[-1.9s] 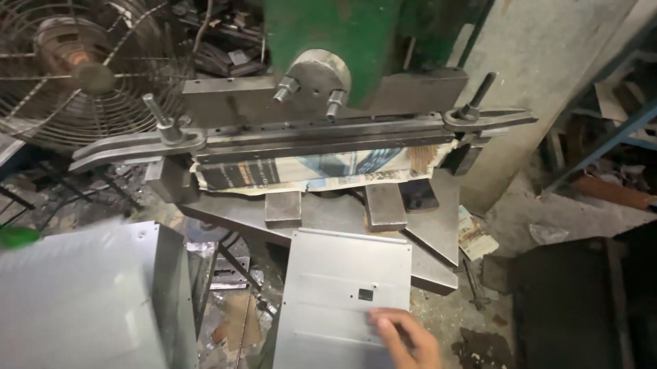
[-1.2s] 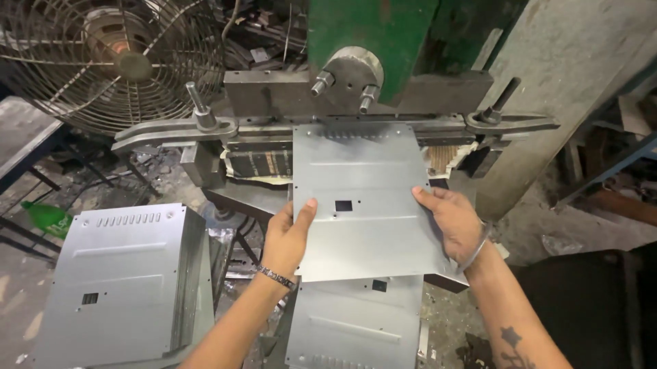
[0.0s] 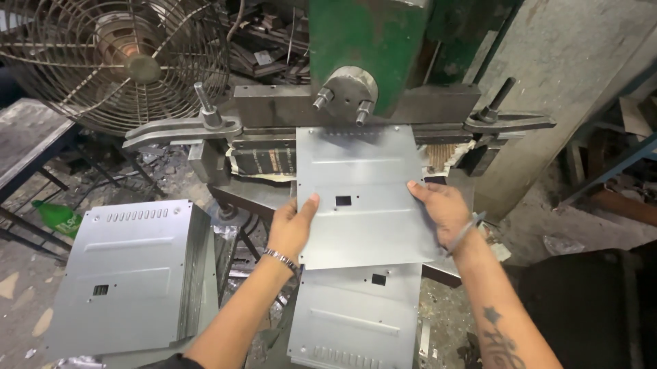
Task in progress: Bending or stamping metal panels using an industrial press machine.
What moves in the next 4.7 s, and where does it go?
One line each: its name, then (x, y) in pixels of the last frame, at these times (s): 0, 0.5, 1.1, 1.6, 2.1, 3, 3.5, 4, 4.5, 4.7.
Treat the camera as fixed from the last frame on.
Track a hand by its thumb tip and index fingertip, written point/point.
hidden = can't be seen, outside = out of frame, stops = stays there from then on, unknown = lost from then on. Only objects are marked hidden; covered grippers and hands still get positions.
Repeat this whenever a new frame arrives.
grey vented metal panel: (364, 197) (322, 280) (353, 191) (359, 187) (360, 190) (355, 293) (335, 294) stops
grey vented metal panel: (123, 280) (123, 280) (123, 280) (123, 280) (123, 280) (123, 280) (123, 280) (126, 322) (355, 198) (364, 192)
left hand: (316, 197)/(321, 199) (297, 265)/(296, 246) (308, 173)/(307, 192) (311, 171)/(314, 187) (311, 172)/(313, 184) (314, 294)/(301, 285) (81, 226)/(72, 239) (59, 346)/(71, 351) (303, 208)/(315, 210) (311, 199)/(323, 202)
right hand: (413, 184)/(409, 188) (354, 255)/(350, 205) (399, 172)/(413, 184) (400, 169)/(411, 180) (399, 170)/(413, 179) (390, 299)/(451, 289) (424, 289)/(455, 278) (396, 278)/(412, 265) (411, 199)/(403, 201) (415, 193)/(408, 198)

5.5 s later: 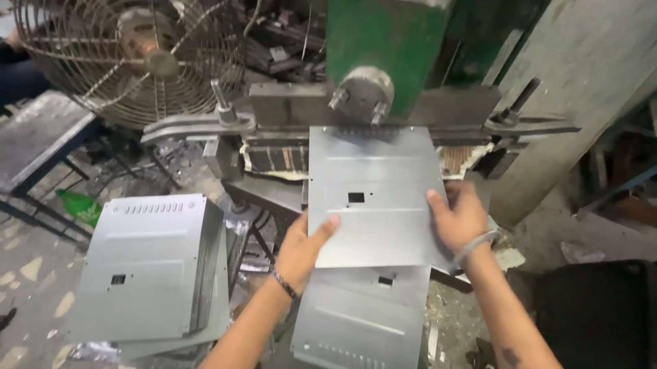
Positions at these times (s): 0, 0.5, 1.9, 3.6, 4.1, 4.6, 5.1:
grey vented metal panel: (376, 195) (348, 281) (374, 199) (353, 308) stops
grey vented metal panel: (140, 269) (140, 269) (140, 269) (143, 315) (361, 201) (377, 195) (376, 198)
left hand: (335, 222)/(336, 213) (312, 223)/(302, 183) (320, 178)/(325, 178) outside/(75, 358) (311, 214)/(320, 210) (328, 202)/(336, 206) (328, 207)/(334, 213)
right hand: (430, 196)/(448, 190) (359, 260)/(366, 241) (413, 176)/(417, 183) (387, 268)/(408, 244) (414, 205)/(404, 209) (426, 194)/(417, 199) (424, 198)/(416, 202)

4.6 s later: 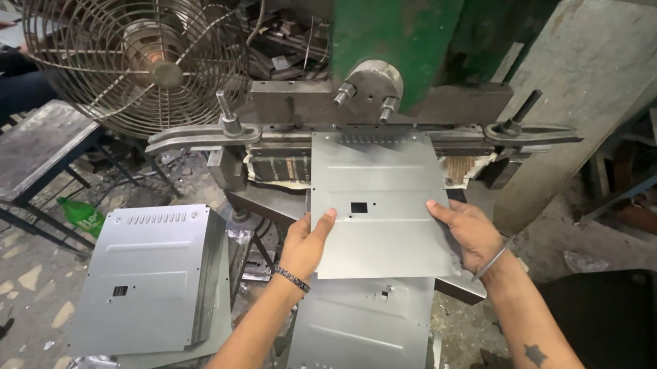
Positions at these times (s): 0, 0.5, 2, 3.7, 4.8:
grey vented metal panel: (382, 204) (381, 207) (389, 200) (358, 309) (358, 309)
grey vented metal panel: (142, 280) (142, 280) (142, 280) (142, 280) (187, 276)
left hand: (332, 211)/(340, 214) (332, 215)/(338, 222) (327, 173)/(332, 176) (89, 343)/outside (141, 348)/(145, 326)
right hand: (430, 202)/(421, 208) (428, 206)/(420, 210) (431, 173)/(424, 179) (443, 232)/(434, 236) (386, 251)/(368, 259)

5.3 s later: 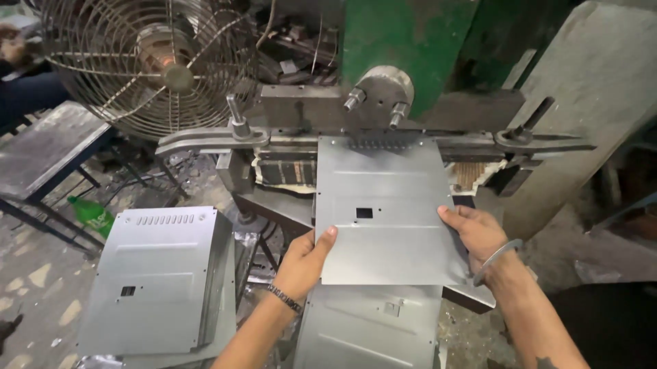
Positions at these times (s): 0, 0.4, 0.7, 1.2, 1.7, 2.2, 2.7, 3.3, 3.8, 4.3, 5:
grey vented metal panel: (386, 210) (387, 208) (389, 208) (387, 204) (369, 295) (390, 209) (393, 205) (395, 207) (365, 304) stops
grey vented metal panel: (149, 281) (149, 281) (149, 281) (149, 281) (149, 281) (149, 281) (149, 281) (149, 281) (149, 281) (149, 281) (171, 300)
left hand: (333, 228)/(343, 234) (332, 227)/(346, 232) (332, 227)/(345, 229) (332, 248)/(342, 238) (303, 230)/(285, 191) (338, 188)/(341, 186) (338, 187)/(342, 185) (334, 190)/(331, 190) (185, 185)/(186, 188) (87, 335)/(85, 352) (118, 330)/(90, 343)
right hand: (442, 209)/(437, 215) (441, 208)/(438, 213) (441, 208)/(436, 214) (435, 201)/(450, 185) (372, 263)/(384, 249) (429, 182)/(433, 194) (430, 182)/(437, 193) (433, 184)/(431, 189) (483, 225)/(487, 224) (444, 233)/(437, 237) (411, 246)/(402, 252)

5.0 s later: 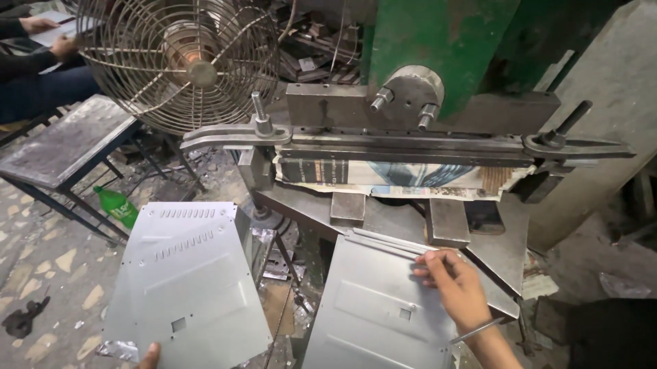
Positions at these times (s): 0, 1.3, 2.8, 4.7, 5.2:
grey vented metal panel: (193, 302) (292, 250) (457, 292) (421, 215) (468, 356)
grey vented metal panel: (180, 217) (180, 217) (180, 217) hidden (340, 271)
left hand: (135, 326)/(108, 337) (216, 290)/(224, 271) (346, 296)/(345, 267) unknown
right hand: (432, 256)/(421, 261) (414, 256)/(386, 262) (384, 278)/(382, 220) (456, 191)/(448, 194) (435, 229)/(411, 231)

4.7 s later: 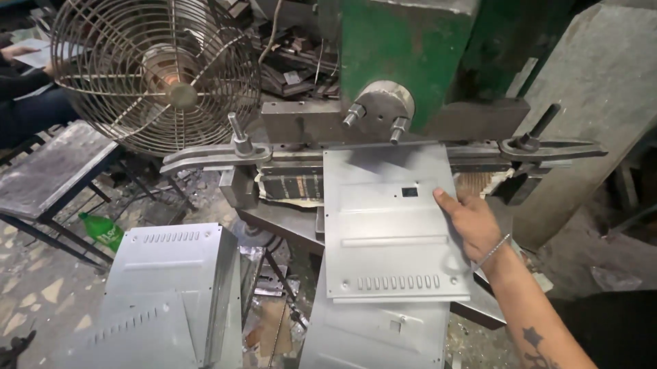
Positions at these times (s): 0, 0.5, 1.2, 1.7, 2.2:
grey vented metal panel: (392, 220) (418, 354) stops
grey vented metal panel: hidden (328, 280) (404, 225) (404, 261) (386, 240)
right hand: (437, 194)/(431, 198) (416, 233)/(394, 235) (441, 195)/(441, 200) (358, 267)/(344, 202) (419, 194)/(419, 197)

